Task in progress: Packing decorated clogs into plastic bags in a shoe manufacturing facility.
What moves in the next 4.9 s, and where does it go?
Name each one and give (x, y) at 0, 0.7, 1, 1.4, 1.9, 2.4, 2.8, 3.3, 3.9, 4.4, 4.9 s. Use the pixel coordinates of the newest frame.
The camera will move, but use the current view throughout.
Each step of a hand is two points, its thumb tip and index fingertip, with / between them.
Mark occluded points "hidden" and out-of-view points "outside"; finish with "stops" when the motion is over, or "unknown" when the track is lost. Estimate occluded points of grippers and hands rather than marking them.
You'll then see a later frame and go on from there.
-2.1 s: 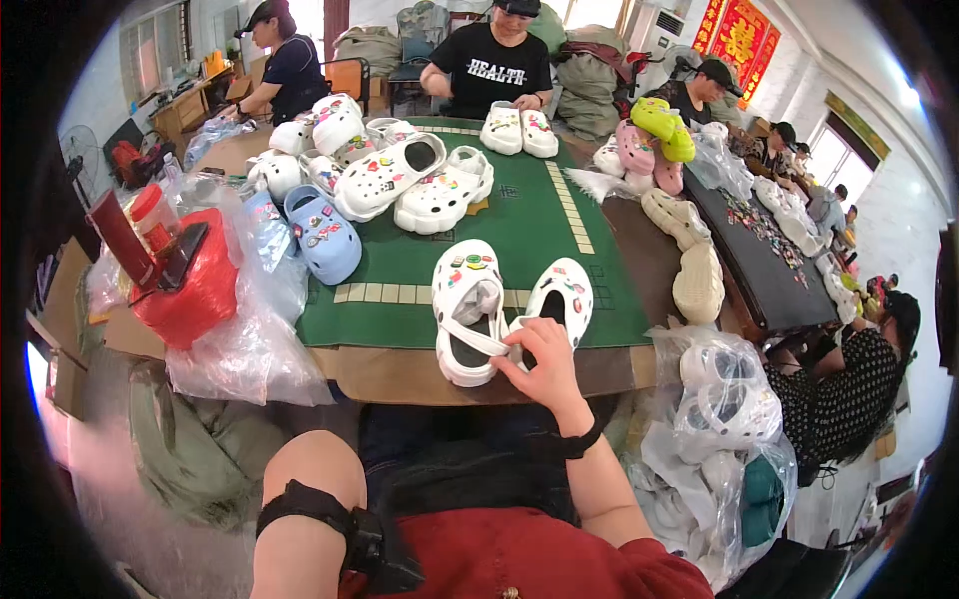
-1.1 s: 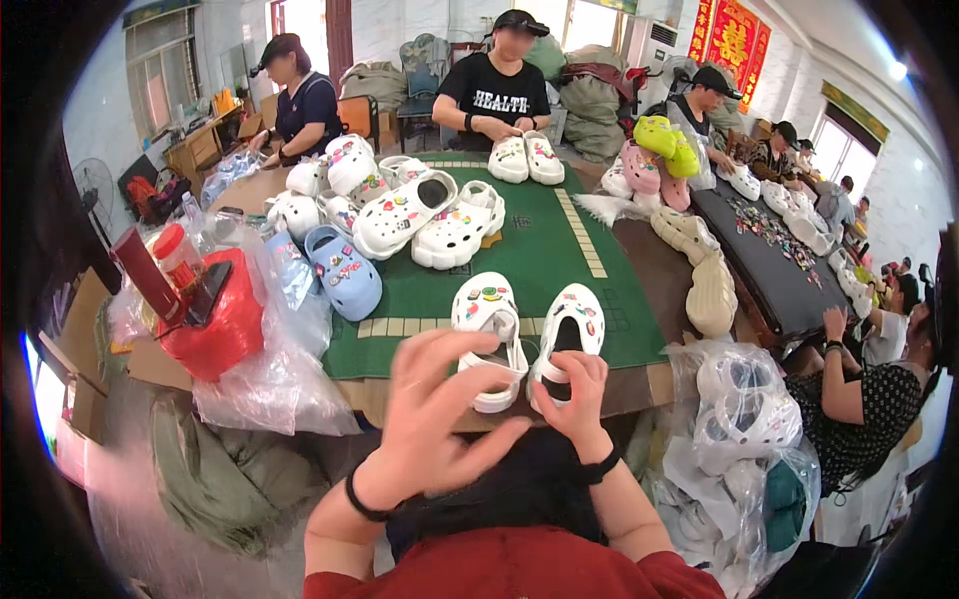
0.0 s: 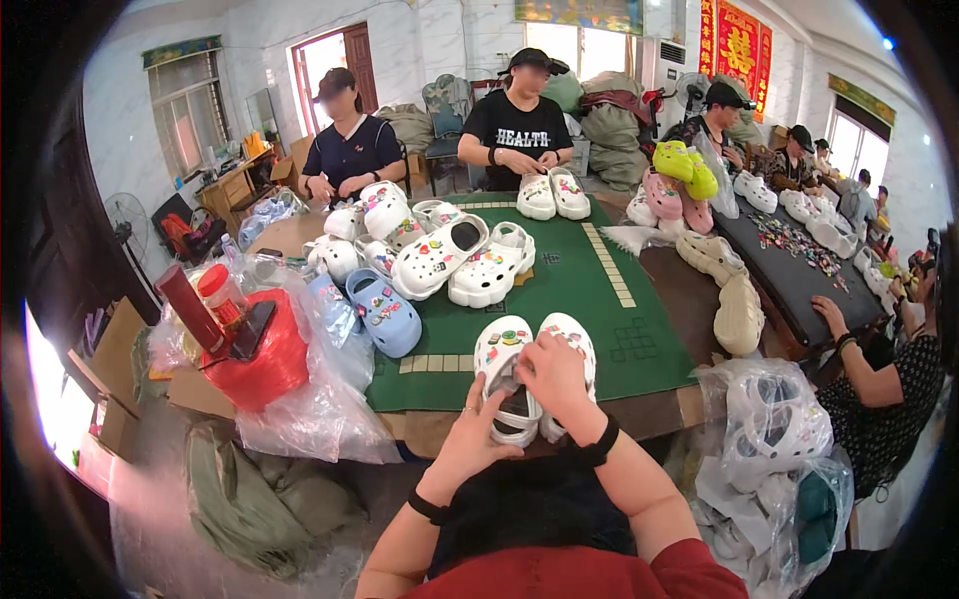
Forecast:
white clog with charms: (506, 374) (502, 388) (493, 439) (493, 439) (493, 439) hidden hidden hidden hidden hidden hidden
clear plastic bag with printed logo: (511, 374) (555, 343) (527, 402) (515, 387) (480, 366) (500, 373) (513, 386) (518, 381) (509, 412) (484, 401) (489, 361)
left hand: (521, 451)/(508, 393) (516, 459)/(469, 359) (517, 417)/(476, 357) (442, 392)/(430, 362) (453, 413)/(412, 363) (402, 389)/(387, 361) (426, 397)/(412, 351) (382, 363)/(380, 344) (413, 372)/(406, 350) (368, 326)/(368, 317) (349, 315)/(338, 296)
right hand: (520, 367)/(526, 361) (631, 378)/(632, 377) (566, 427)/(574, 383) (627, 391)/(636, 369) (550, 411)/(557, 376) (609, 403)/(596, 363) (608, 379)/(641, 336) (651, 379)/(652, 361) (612, 424)/(608, 395) (575, 363)/(567, 356) (588, 292)/(587, 286)

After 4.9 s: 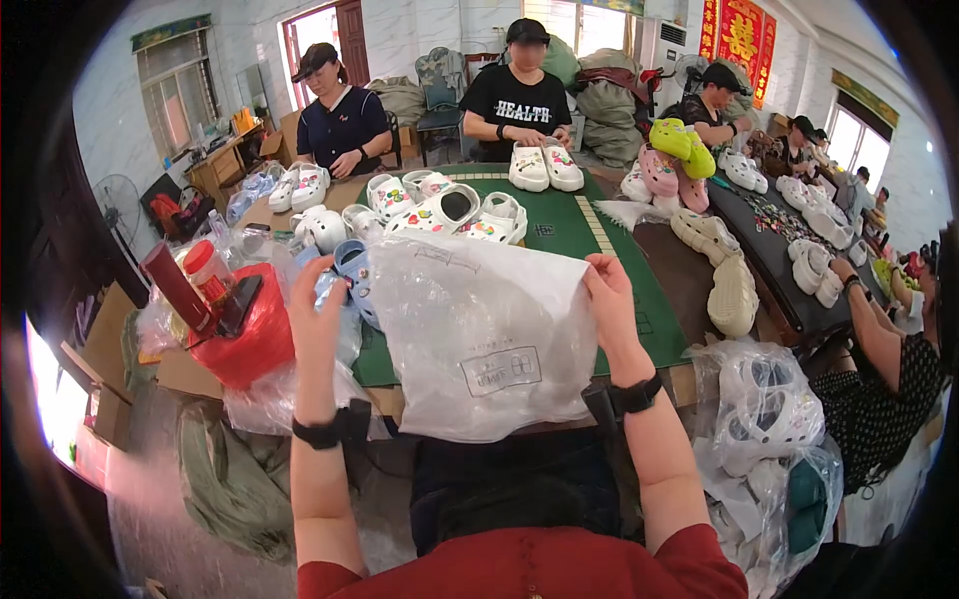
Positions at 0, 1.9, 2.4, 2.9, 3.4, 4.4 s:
white clog with charms: hidden (644, 405) (526, 443) (527, 429) (541, 407) (488, 384)
white clog with charms: hidden hidden (531, 365) (573, 380) (599, 368) (552, 376)
clear plastic bag with printed logo: (482, 332) (509, 322) (521, 307) (517, 306) (504, 314) (485, 320)
left hand: (340, 285)/(328, 266) (504, 376)/(517, 354) (505, 365)/(512, 320) (468, 373)/(465, 354) (488, 394)/(494, 383) (466, 421)/(459, 381)
right hand: (585, 265)/(585, 259) (691, 414)/(691, 395) (569, 429)/(556, 407) (570, 424)/(591, 414) (580, 400)/(598, 399) (580, 388)/(587, 334)

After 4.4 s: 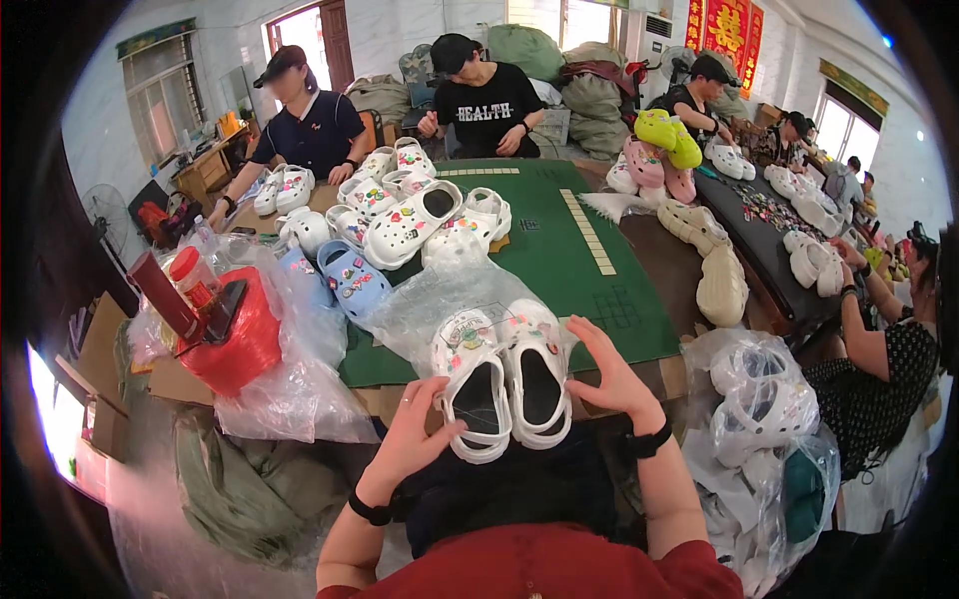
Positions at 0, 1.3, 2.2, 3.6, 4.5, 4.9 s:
white clog with charms: (472, 383) (470, 324) stops
white clog with charms: (536, 373) (538, 319) stops
clear plastic bag with printed logo: (468, 317) (505, 331) (511, 334) (496, 350) (512, 343) (511, 343)
left hand: (453, 421)/(444, 381) (471, 381)/(441, 345) (417, 400)/(414, 375) (583, 441)/(596, 418) (428, 429)/(422, 425) (410, 419)/(394, 379)
right hand: (567, 383)/(572, 328) (551, 380)/(579, 385) (604, 387)/(618, 380) (596, 416)/(601, 404) (627, 388)/(638, 388) (617, 375)/(636, 357)

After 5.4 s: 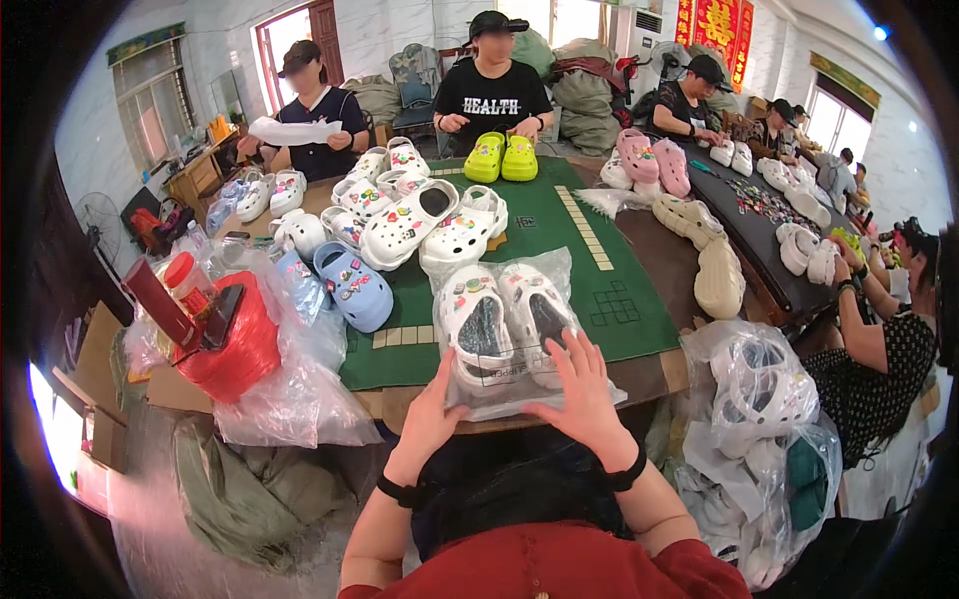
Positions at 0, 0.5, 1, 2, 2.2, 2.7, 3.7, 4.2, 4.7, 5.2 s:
white clog with charms: (477, 329) (476, 327) (477, 327) (502, 326) (579, 316) (871, 364) hidden hidden hidden hidden
white clog with charms: (539, 320) (546, 318) (543, 317) (562, 320) (637, 324) (859, 432) hidden hidden hidden hidden
clear plastic bag with printed logo: (512, 335) (513, 332) (515, 328) (528, 329) (593, 324) (866, 389) hidden hidden hidden hidden
white platform clog with charms: (465, 229) (465, 229) (465, 229) (465, 229) (465, 229) (465, 229) (465, 229) (465, 229) (475, 225) (486, 234)
left hand: (464, 410)/(450, 349) (463, 410)/(450, 351) (469, 410)/(451, 352) (470, 426)/(454, 373) (468, 433)/(453, 380) (459, 420)/(452, 381) (470, 416)/(461, 384) (478, 353)/(467, 312) (489, 253)/(467, 205) (475, 270)/(472, 231)
right hand: (529, 411)/(549, 343) (483, 408)/(500, 353) (486, 400)/(504, 348) (503, 402)/(524, 359) (560, 410)/(602, 371) (859, 404)/(891, 402) (697, 458)/(702, 425) (529, 393)/(535, 358) (539, 409)/(556, 367) (538, 414)/(556, 373)

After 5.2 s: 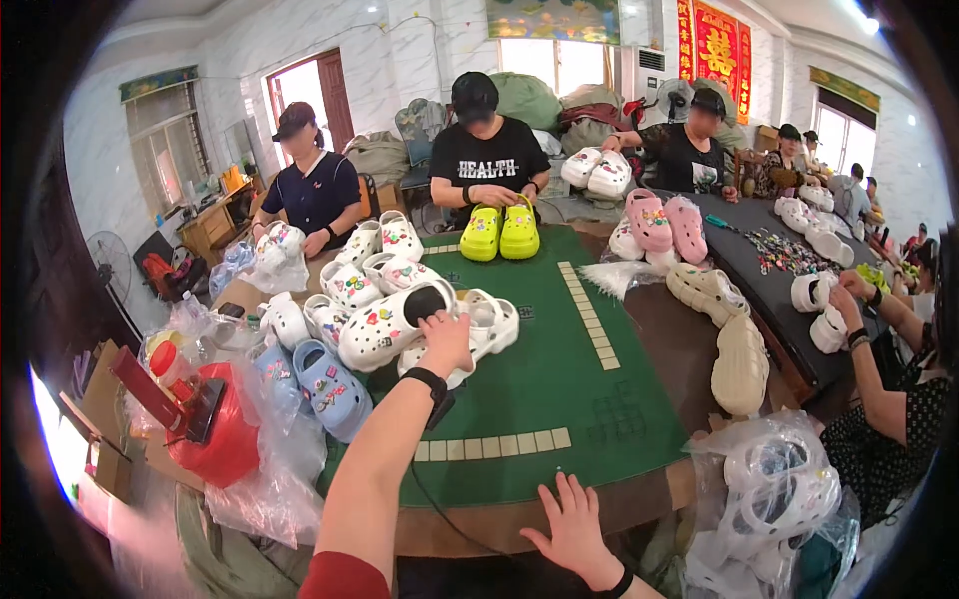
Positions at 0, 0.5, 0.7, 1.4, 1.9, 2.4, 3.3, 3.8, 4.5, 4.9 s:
white platform clog with charms: (396, 322) (475, 475) (474, 486) (461, 479) (457, 478) (455, 477) (435, 468) stops
white platform clog with charms: (472, 329) (546, 437) (558, 441) (514, 495) (490, 524) stops
clear plastic bag with shoe outline: hidden (478, 468) (478, 468) (478, 468) (477, 475) (471, 477) (430, 489) (414, 518) (446, 511) (427, 512)
left hand: (463, 367)/(459, 323) (432, 469)/(465, 457) (464, 522)/(460, 461) (495, 524)/(454, 461) (499, 523)/(458, 464) (502, 523)/(456, 462) (373, 508)/(373, 491) (283, 493)/(282, 467) (344, 508)/(340, 493) (316, 526)/(321, 506)
right hand: (523, 530)/(544, 488) (567, 491)/(587, 457) (540, 499)/(556, 458) (512, 507)/(528, 457) (485, 494)/(499, 460) (486, 481)/(495, 481) (544, 524)/(546, 505) (657, 488)/(659, 485) (569, 492)/(568, 465) (592, 511)/(612, 452)

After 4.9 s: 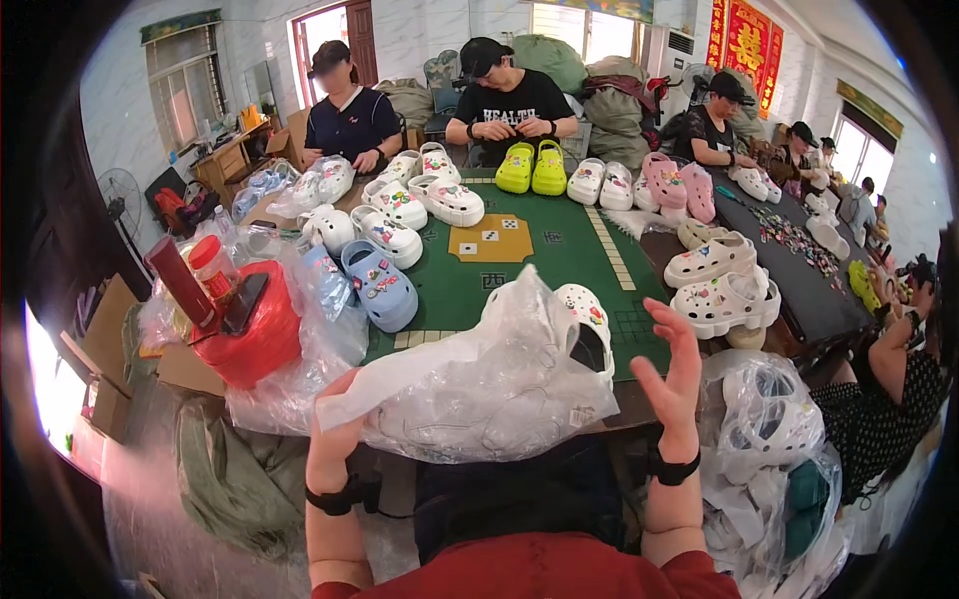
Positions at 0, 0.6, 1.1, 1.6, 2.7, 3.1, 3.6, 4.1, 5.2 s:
white platform clog with charms: (509, 311) (509, 311) (509, 311) (509, 311) (556, 376) (572, 391) (609, 404) (629, 391) (547, 447)
white platform clog with charms: (583, 329) (583, 329) (583, 329) (583, 329) (615, 343) (625, 356) (660, 371) (677, 374) (578, 399)
clear plastic bag with shoe outline: (479, 382) (450, 372) (500, 324) (496, 328) (503, 314) (499, 317) (513, 319) stops
left hand: (370, 397)/(375, 378) (307, 324)/(284, 293) (487, 421)/(456, 364) (463, 400)/(458, 359) (481, 368)/(479, 346) (500, 385)/(485, 365) (506, 386)/(502, 378) (486, 390)/(490, 379) (487, 367)/(485, 353)
right hand: (633, 363)/(648, 313) (588, 343)/(583, 341) (601, 344)/(600, 340) (588, 330)/(586, 318) (580, 364)/(609, 362) (616, 378)/(628, 377) (645, 403)/(668, 401) (674, 411)/(684, 416) (599, 441)/(610, 435)

